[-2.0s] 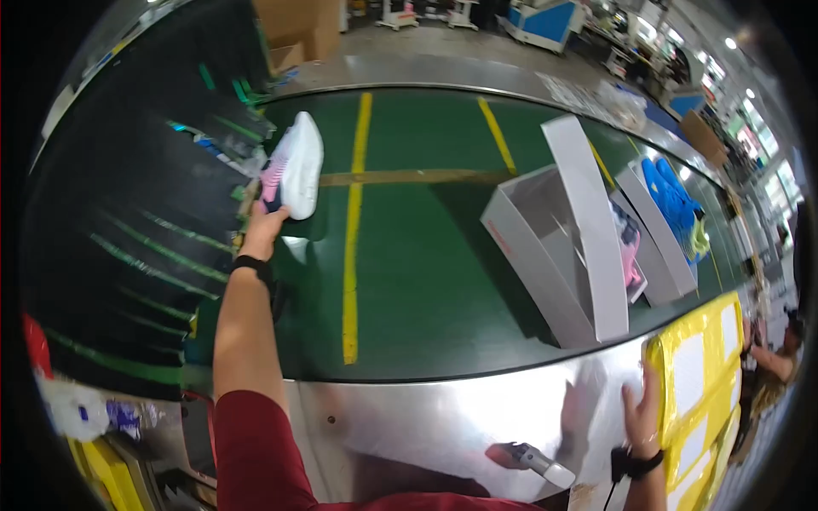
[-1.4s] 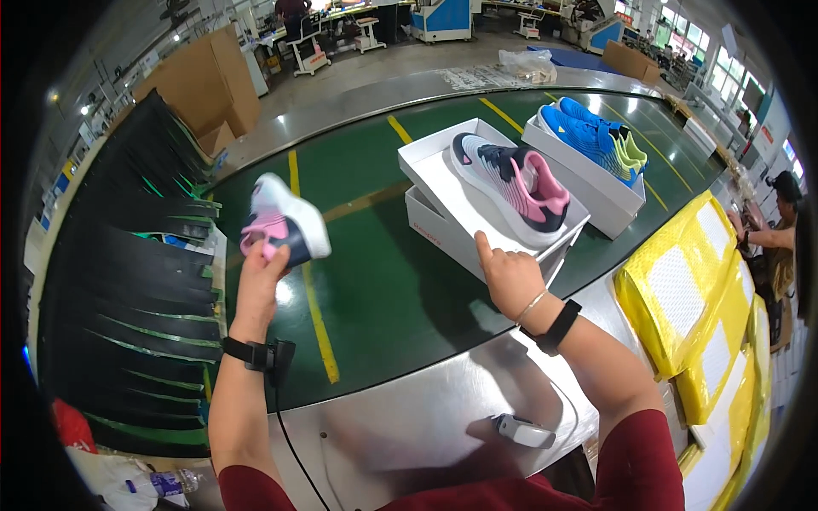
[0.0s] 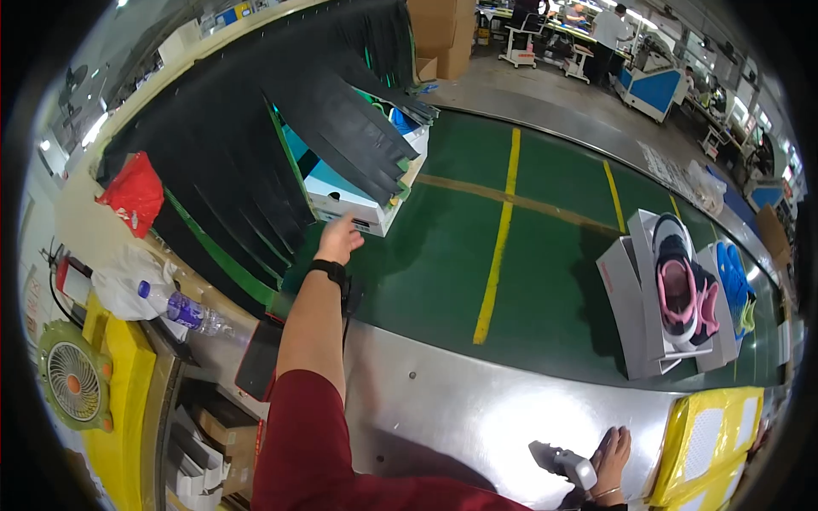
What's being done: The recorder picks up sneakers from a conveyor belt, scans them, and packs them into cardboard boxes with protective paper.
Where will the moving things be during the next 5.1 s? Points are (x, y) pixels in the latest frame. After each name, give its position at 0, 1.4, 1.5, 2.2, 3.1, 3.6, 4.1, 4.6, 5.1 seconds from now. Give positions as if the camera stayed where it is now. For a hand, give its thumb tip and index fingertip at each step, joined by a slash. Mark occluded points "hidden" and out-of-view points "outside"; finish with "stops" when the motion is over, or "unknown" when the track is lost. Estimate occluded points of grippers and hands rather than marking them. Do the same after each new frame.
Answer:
pair of blue sneakers: (401, 123) (525, 241) (542, 254) (630, 435) (629, 429) stops
white shoebox base: (364, 207) (477, 299) (477, 295) (509, 262) (528, 252) (558, 292) stops
white shoebox lid: (371, 185) (490, 275) (491, 272) (495, 245) (460, 230) (438, 335) (450, 353) (455, 353) (442, 335)
small grey hand stamp: (570, 465) (570, 465) (570, 465) (570, 465) (570, 465) (534, 442) (402, 407) (415, 400) (524, 432)
left hand: (351, 210)/(348, 218) (510, 334)/(510, 332) (506, 331)/(508, 329) (449, 307)/(464, 319) (437, 239)/(422, 228) (366, 347)/(378, 340) (392, 390)/(401, 378) (391, 388)/(399, 373) (373, 355)/(386, 335)
right hand: (599, 453)/(615, 430) (552, 305)/(553, 275) (573, 321)/(576, 288) (636, 476)/(631, 466) (522, 319)/(546, 269) (535, 459)/(555, 433) (423, 424)/(416, 398) (438, 417)/(433, 393) (529, 450)/(545, 423)

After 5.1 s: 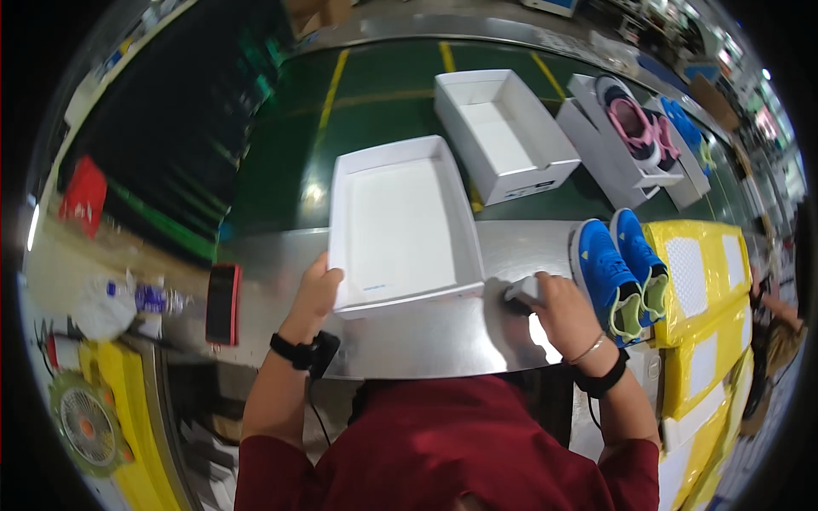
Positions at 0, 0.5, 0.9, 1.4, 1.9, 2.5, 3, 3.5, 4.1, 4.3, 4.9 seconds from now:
pair of blue sneakers: (619, 275) (610, 273) (608, 276) (626, 227) (513, 98) (526, 99) stops
white shoebox lid: (403, 226) (508, 109) stops
small grey hand stamp: (524, 293) (496, 300) stops
left hand: (342, 272)/(348, 250) (475, 136)/(468, 139) (462, 165)/(452, 169) (382, 277)/(360, 226) (388, 282)/(365, 229) (382, 275)/(357, 231) unknown
right hand: (538, 310)/(541, 273) (596, 350)/(623, 309) (595, 355)/(615, 317) (611, 313)/(635, 282) (518, 152)/(538, 133) (521, 292)/(545, 263) (510, 296)/(540, 272) (534, 265)/(542, 255) (527, 257)/(528, 252) (528, 260)/(529, 254) (515, 255)/(517, 250)

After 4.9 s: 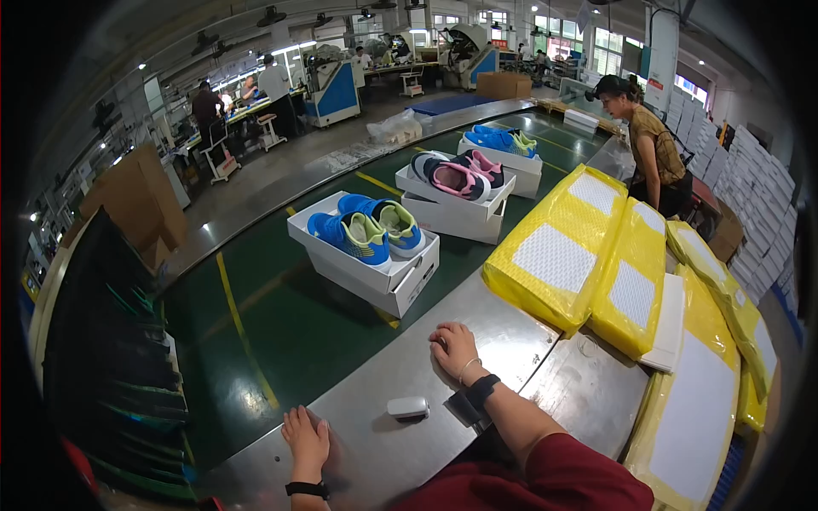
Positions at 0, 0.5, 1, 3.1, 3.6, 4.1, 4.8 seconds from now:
left hand: (322, 424)/(303, 409) (321, 427)/(297, 411) (315, 428)/(299, 413) (298, 436)/(295, 439) (295, 437)/(291, 439) (289, 439)/(286, 441) (278, 432)/(276, 435)

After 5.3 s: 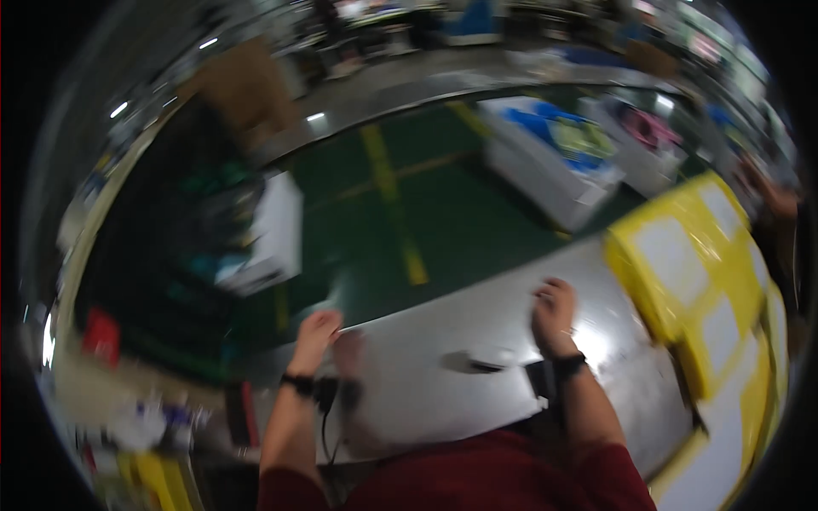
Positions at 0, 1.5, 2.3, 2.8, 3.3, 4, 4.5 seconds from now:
small grey hand stamp: (486, 360) (486, 360) (486, 360) (486, 360) (486, 360) (452, 353) (336, 389)
pair of black sneakers: hidden (310, 217) (552, 267) (553, 300) stops
white shoebox base: (262, 253) (337, 273) (365, 223) (338, 252) (340, 229) (420, 233) (420, 233)
white shoebox lid: (266, 230) (328, 254) (325, 233) (299, 263) (302, 229) (332, 332) (319, 339)
left hand: (334, 317)/(336, 319) (366, 284)/(370, 289) (326, 280)/(346, 279) (300, 284)/(299, 288) (302, 253)/(298, 231) (304, 372)/(302, 357) (322, 386)/(323, 371)
right hand: (541, 300)/(536, 295) (406, 239)/(384, 201) (584, 312)/(577, 298) (442, 292)/(431, 256) (364, 270)/(351, 233) (457, 367)/(449, 335) (336, 395)/(321, 377)

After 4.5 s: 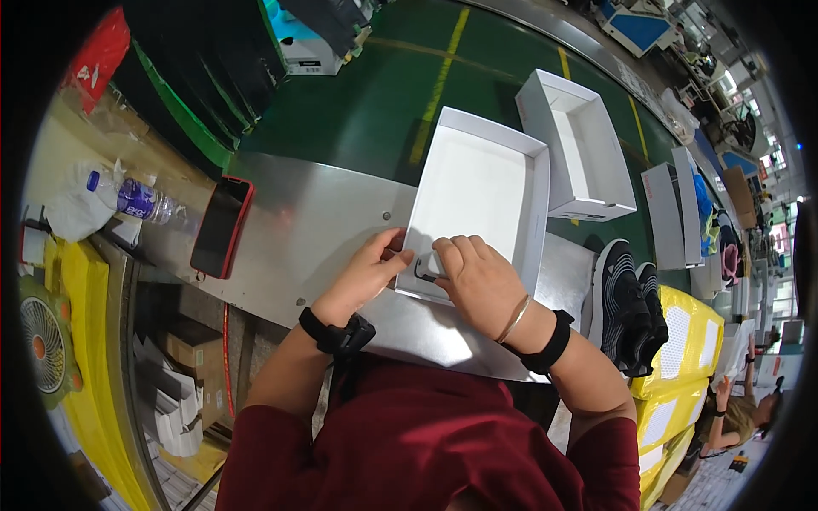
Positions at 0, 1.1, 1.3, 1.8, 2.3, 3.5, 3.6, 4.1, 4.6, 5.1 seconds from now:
small grey hand stamp: (429, 266) (524, 312) stops
pair of black sneakers: (629, 310) (614, 301) (609, 308) (664, 290) (611, 135) (629, 149) stops
white shoebox lid: (477, 204) (530, 146) (599, 142) (612, 148) stops
pair of navy and pink sneakers: hidden outside outside outside outside (460, 49) (456, 52) (635, 154) (606, 308) (608, 307)
white shoebox base: (311, 54) (311, 54) (311, 54) (311, 54) (311, 54) (441, 117) (435, 120) (449, 108) (466, 95) (461, 81)
white shoebox lid: hidden (359, 25) (359, 25) (359, 25) (359, 25) (448, 92) (444, 93) (459, 78) (448, 71) (433, 56)
left hand: (411, 252)/(411, 232) (435, 171)/(445, 150) (553, 150)/(540, 141) (471, 135)/(460, 143) (357, 88)/(353, 101) (464, 156)/(459, 158) (463, 159)/(458, 162) (435, 129)/(436, 136) (388, 121)/(417, 142) (437, 92)/(429, 67)
right hand: (444, 279)/(442, 248) (603, 346)/(634, 325) (593, 372)/(622, 350) (654, 348)/(674, 340) (609, 183)/(625, 172) (459, 79)/(444, 50) (452, 79)/(440, 59) (634, 253)/(650, 236) (604, 363)/(599, 352) (449, 146)/(463, 96)

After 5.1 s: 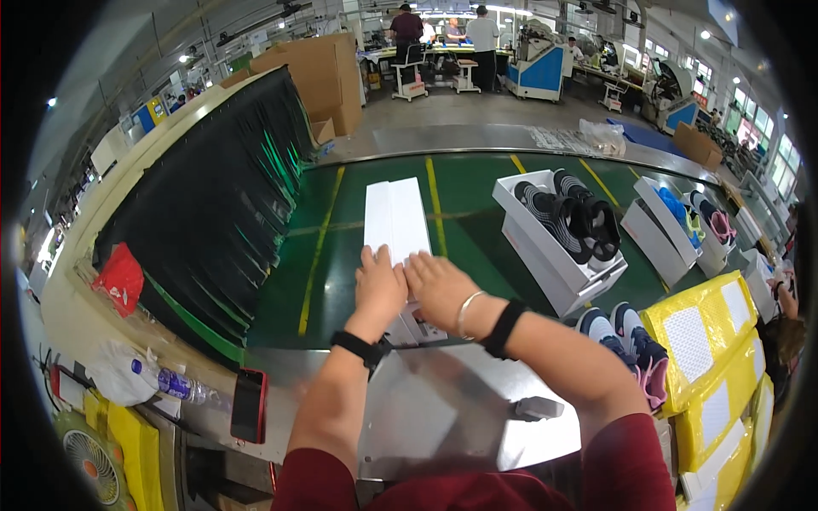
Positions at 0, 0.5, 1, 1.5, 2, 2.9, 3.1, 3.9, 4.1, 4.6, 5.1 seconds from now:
small grey hand stamp: (537, 409) (537, 409) (508, 383) (400, 416) (522, 399) (507, 412) stops
white shoebox base: (409, 255) (463, 261) (477, 258) (477, 258) (477, 258) (493, 261) (466, 264) (451, 269) (454, 275) (485, 297) (485, 297)
white shoebox lid: (378, 249) (349, 299) (414, 364) (412, 357) (380, 335) (347, 266) stops
sheet of white tissue paper: hidden hidden hidden hidden hidden (678, 343) (680, 340) (673, 339) (690, 331) (613, 297) (514, 274)
left hand: (396, 272)/(382, 252) (305, 318)/(301, 301) (377, 405)/(373, 393) (383, 401)/(381, 395) (321, 364)/(325, 354) (451, 308)/(445, 301) (411, 312)/(406, 304) (402, 318)/(397, 311) (398, 326)/(394, 315) (511, 287)/(529, 306) (359, 234)/(357, 237)
right hand: (422, 314)/(415, 270) (523, 311)/(529, 278) (513, 403)/(507, 366) (411, 430)/(392, 408) (533, 411)/(532, 376) (652, 355)/(677, 342) (652, 353)/(676, 339) (655, 353)/(663, 343) (707, 332)/(701, 330) (534, 313)/(529, 299) (503, 359)/(504, 331)

